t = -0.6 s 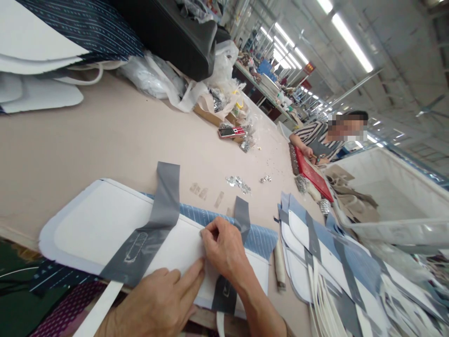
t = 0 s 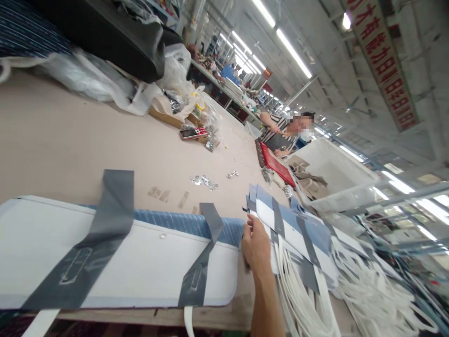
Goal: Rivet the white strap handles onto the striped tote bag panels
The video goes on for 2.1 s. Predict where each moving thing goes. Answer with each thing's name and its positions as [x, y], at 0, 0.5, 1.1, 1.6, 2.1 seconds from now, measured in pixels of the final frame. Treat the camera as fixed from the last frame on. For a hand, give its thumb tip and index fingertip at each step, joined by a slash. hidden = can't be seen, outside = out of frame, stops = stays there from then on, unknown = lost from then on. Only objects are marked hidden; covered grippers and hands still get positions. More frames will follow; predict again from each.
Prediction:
blue striped tote panel with white handle: [130, 262] [119, 264] [118, 268] [115, 270] [117, 267]
tape-wrapped metal hand tool: [246, 245] [263, 237] [200, 236] [198, 236] [195, 235]
right hand: [245, 226]/[245, 218] [263, 231]/[268, 224] [222, 209]/[217, 213] [215, 208]/[213, 211] [216, 207]/[209, 206]

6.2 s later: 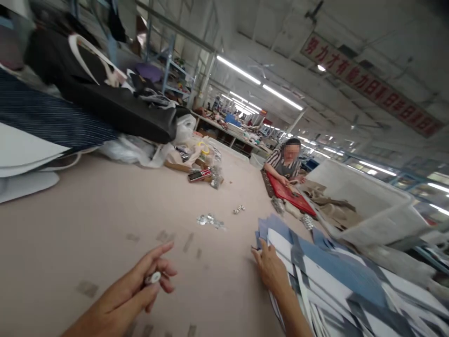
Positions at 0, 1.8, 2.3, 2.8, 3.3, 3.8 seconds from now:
navy striped tote panel with white handle: [35, 129] outside outside [101, 310] [83, 331] [71, 336]
round silver snap fastener: [155, 277] hidden [245, 253] [243, 252] [149, 290] [132, 300]
left hand: [153, 273]/[165, 247] outside unknown

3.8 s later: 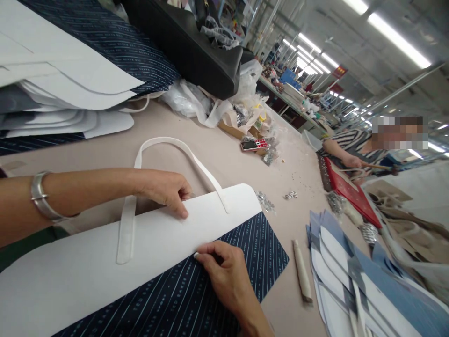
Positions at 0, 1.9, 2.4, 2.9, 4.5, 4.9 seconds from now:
navy striped tote panel with white handle: [154, 267] hidden hidden [173, 246] [177, 247] [172, 247]
tape-wrapped metal hand tool: [302, 271] [302, 271] [302, 271] [302, 271] [301, 267] [283, 253]
small silver washer: hidden hidden [273, 210] [238, 231] [218, 234] [218, 234]
right hand: [198, 255]/[194, 257] [295, 228]/[289, 223] [274, 210]/[276, 214] [243, 229]/[243, 232] [301, 257]/[304, 248] [311, 241]/[305, 245]

